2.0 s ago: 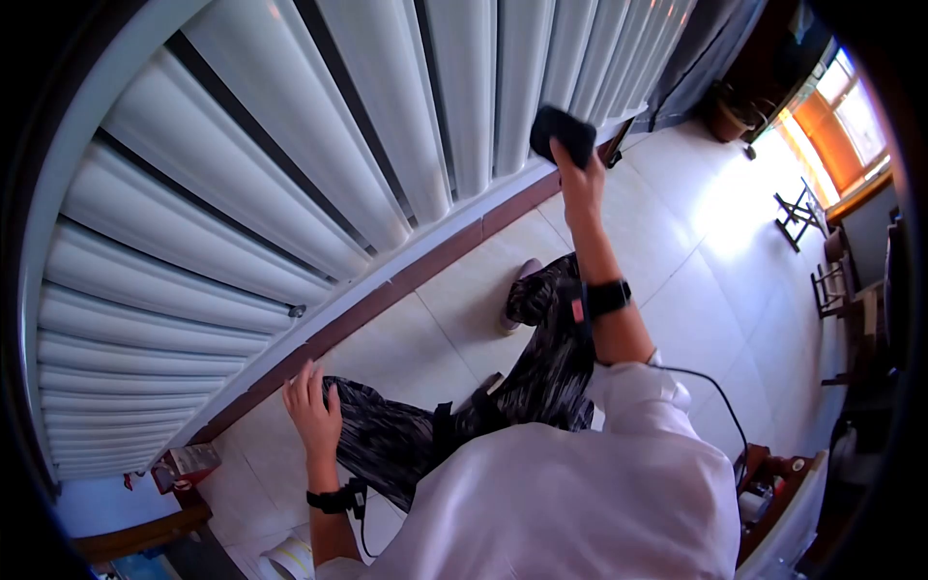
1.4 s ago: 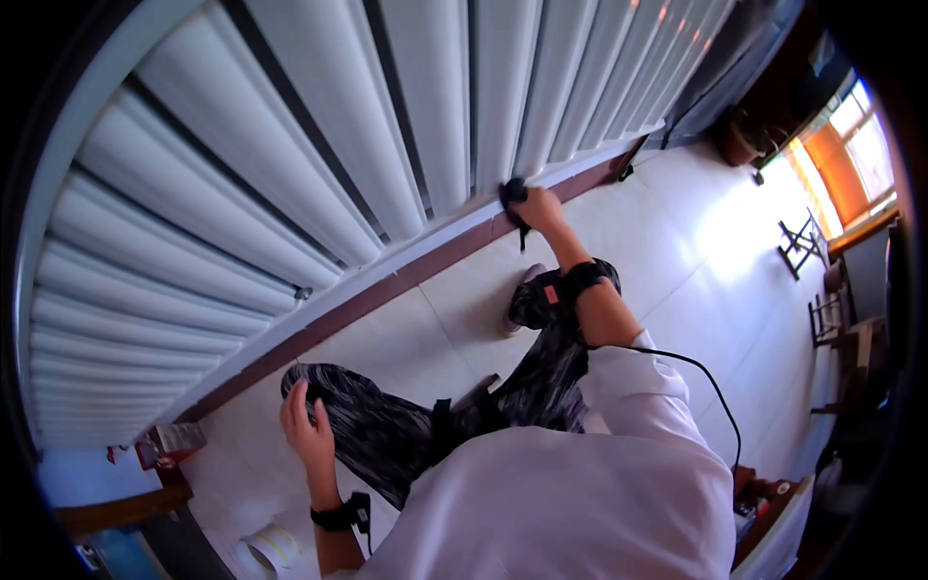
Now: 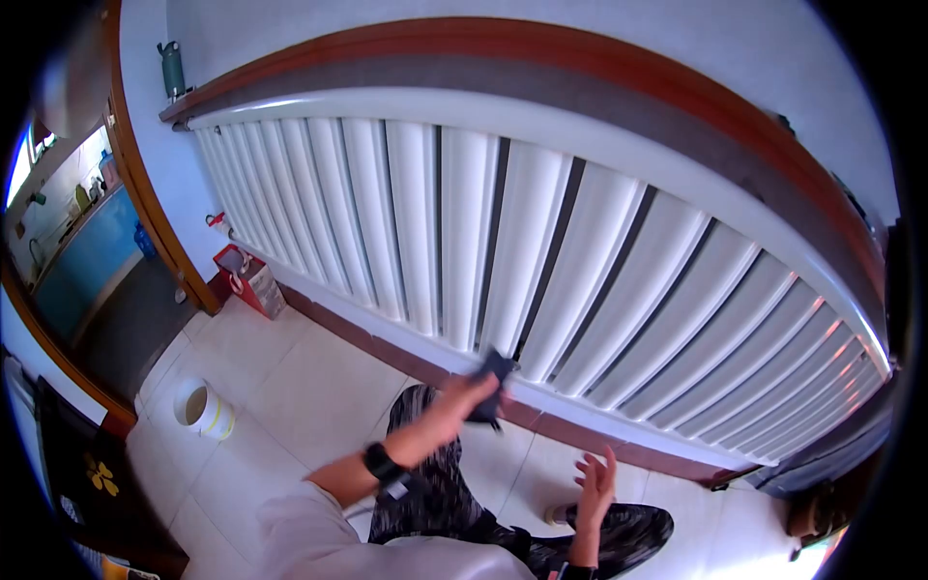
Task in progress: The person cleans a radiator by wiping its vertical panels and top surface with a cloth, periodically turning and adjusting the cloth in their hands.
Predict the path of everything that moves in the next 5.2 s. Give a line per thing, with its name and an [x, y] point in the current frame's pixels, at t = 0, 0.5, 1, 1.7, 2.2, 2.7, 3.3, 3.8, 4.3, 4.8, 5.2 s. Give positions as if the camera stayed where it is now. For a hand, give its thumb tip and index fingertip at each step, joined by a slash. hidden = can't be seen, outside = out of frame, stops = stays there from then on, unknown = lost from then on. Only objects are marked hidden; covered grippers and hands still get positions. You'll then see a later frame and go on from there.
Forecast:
black cleaning cloth: [490, 384] [429, 96] [814, 263] [427, 102] [807, 264] [818, 273] [590, 267] [643, 466] [829, 296] [857, 304] [819, 272]
left hand: [494, 377]/[506, 376] [442, 109]/[419, 75] [809, 292]/[820, 246] [432, 90]/[411, 79] [802, 290]/[811, 238] [822, 281]/[823, 248] [573, 276]/[606, 236] [672, 452]/[696, 400] [663, 186]/[668, 140] [653, 185]/[666, 142] [650, 190]/[661, 143]
right hand: [590, 467]/[608, 447] [657, 523]/[674, 519] [653, 514]/[670, 508] stops

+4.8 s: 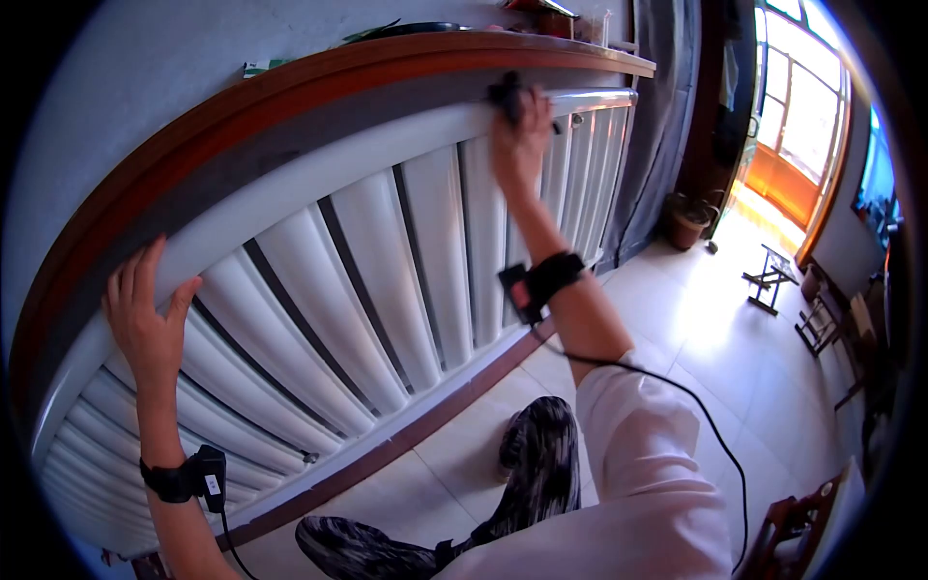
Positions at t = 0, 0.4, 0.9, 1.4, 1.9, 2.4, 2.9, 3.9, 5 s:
black cleaning cloth: [512, 99] [413, 134] [284, 178] [252, 429] [290, 471] [72, 368] [90, 354] [96, 426] [146, 461]
left hand: [186, 282]/[158, 243] [189, 286]/[157, 248] [188, 287]/[147, 247] [187, 453]/[193, 422] [308, 471]/[268, 437] [92, 382]/[67, 356] [104, 363]/[74, 332] [116, 423]/[86, 416] [149, 455]/[129, 460]
right hand: [494, 121]/[515, 91] [419, 160]/[412, 120] [300, 207]/[280, 156] [232, 406]/[241, 405] [273, 460]/[254, 425] [461, 403]/[456, 389] [521, 409]/[524, 399] [513, 411]/[515, 400] [504, 408]/[507, 398]

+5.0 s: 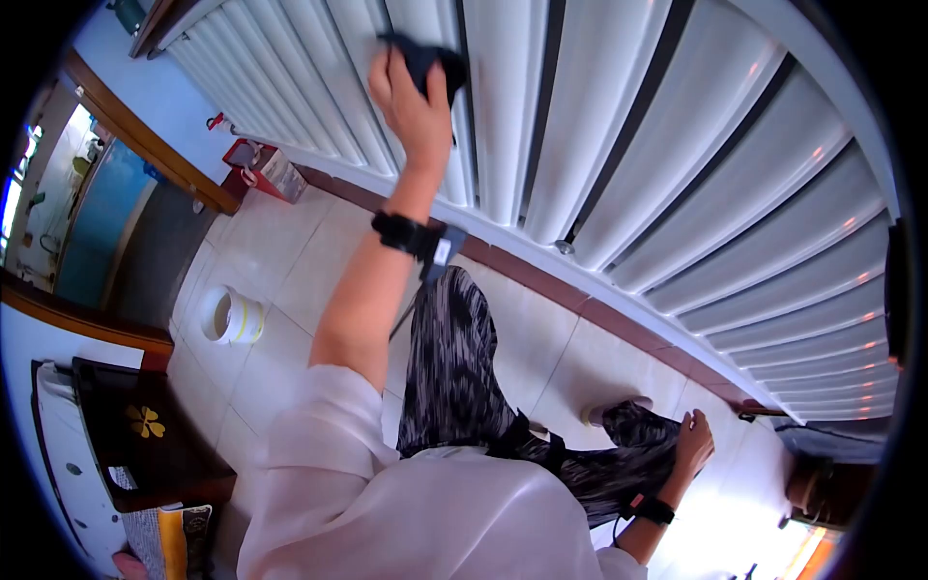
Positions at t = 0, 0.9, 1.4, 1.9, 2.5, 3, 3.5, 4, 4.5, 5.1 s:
black cleaning cloth: [426, 70] [491, 234] [526, 18] [498, 223] [588, 274] [615, 140] [549, 236] [738, 152] [589, 259] [796, 167]
left hand: [439, 69]/[401, 49] [494, 215]/[483, 212] [544, 49]/outside [509, 228]/[478, 206] [591, 272]/[585, 253] [607, 169]/[620, 130] [536, 242]/[570, 242] [715, 153]/[740, 147] [589, 289]/[608, 281] [792, 151]/[827, 161]

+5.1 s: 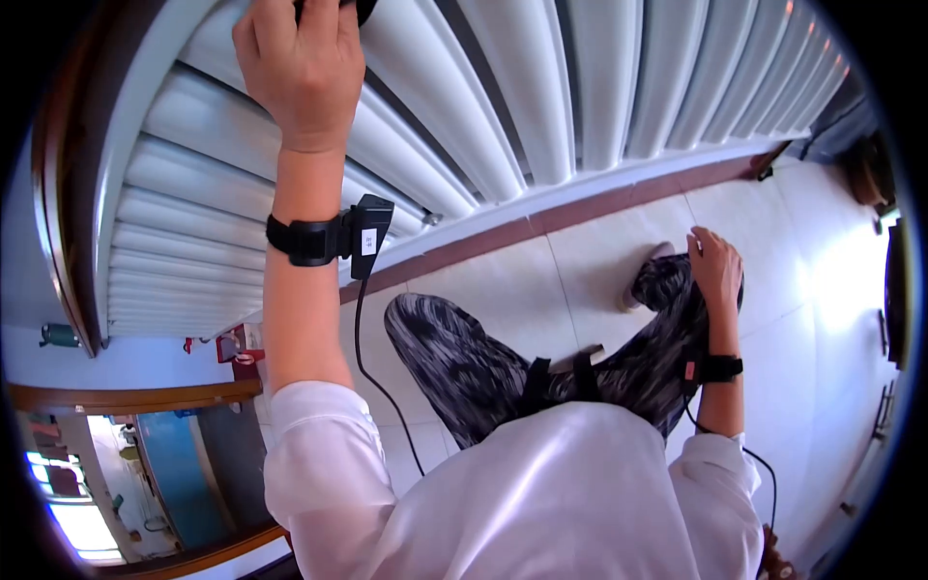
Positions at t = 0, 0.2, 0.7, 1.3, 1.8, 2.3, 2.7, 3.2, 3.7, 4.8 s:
black cleaning cloth: [345, 7] [437, 82] [516, 219] [501, 204] [568, 274] outside [528, 134] [519, 279] [460, 315] [154, 283]
left hand: [331, 6]/outside [437, 101]/[453, 82] [522, 234]/[529, 218] [492, 211]/[500, 198] [565, 268]/[560, 254] [470, 312]/[463, 286] [447, 343]/[441, 321] [456, 333]/[449, 310] [446, 312]/[468, 292] [173, 271]/[151, 283]
right hand: [694, 237]/[698, 230] [693, 237]/[696, 230] [699, 241]/[702, 235] [693, 232]/[697, 228] [602, 293]/[604, 259] [583, 6]/outside [557, 147]/[533, 117] [531, 263]/[524, 275] [497, 303]/[501, 256] [586, 290]/[581, 282]

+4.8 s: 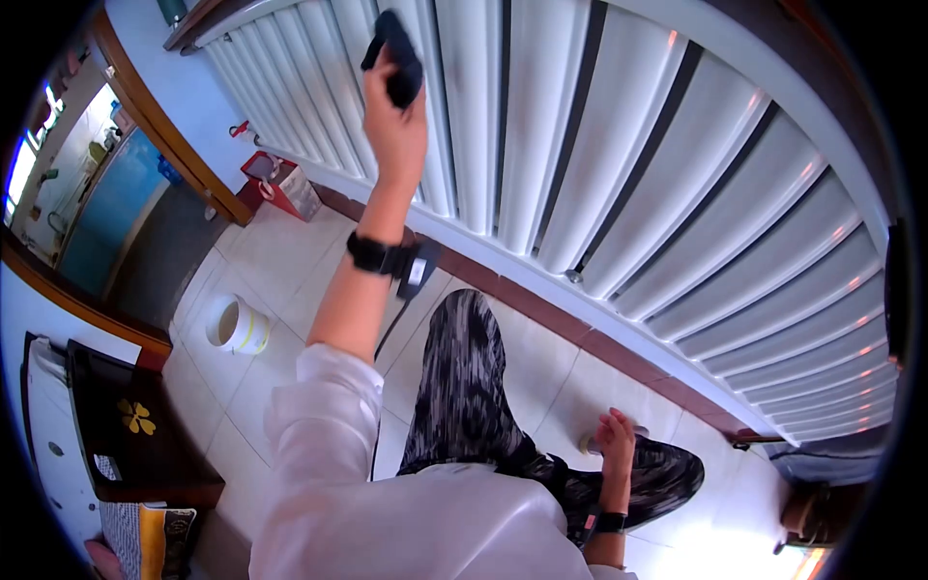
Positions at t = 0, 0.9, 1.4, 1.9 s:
black cleaning cloth: [396, 61] [450, 31] [471, 208] [484, 211]
left hand: [426, 80]/[394, 57] [460, 70]/[463, 11] [470, 233]/[487, 203] [482, 220]/[481, 199]
right hand: [614, 418]/[612, 410] [589, 423]/[585, 419] stops

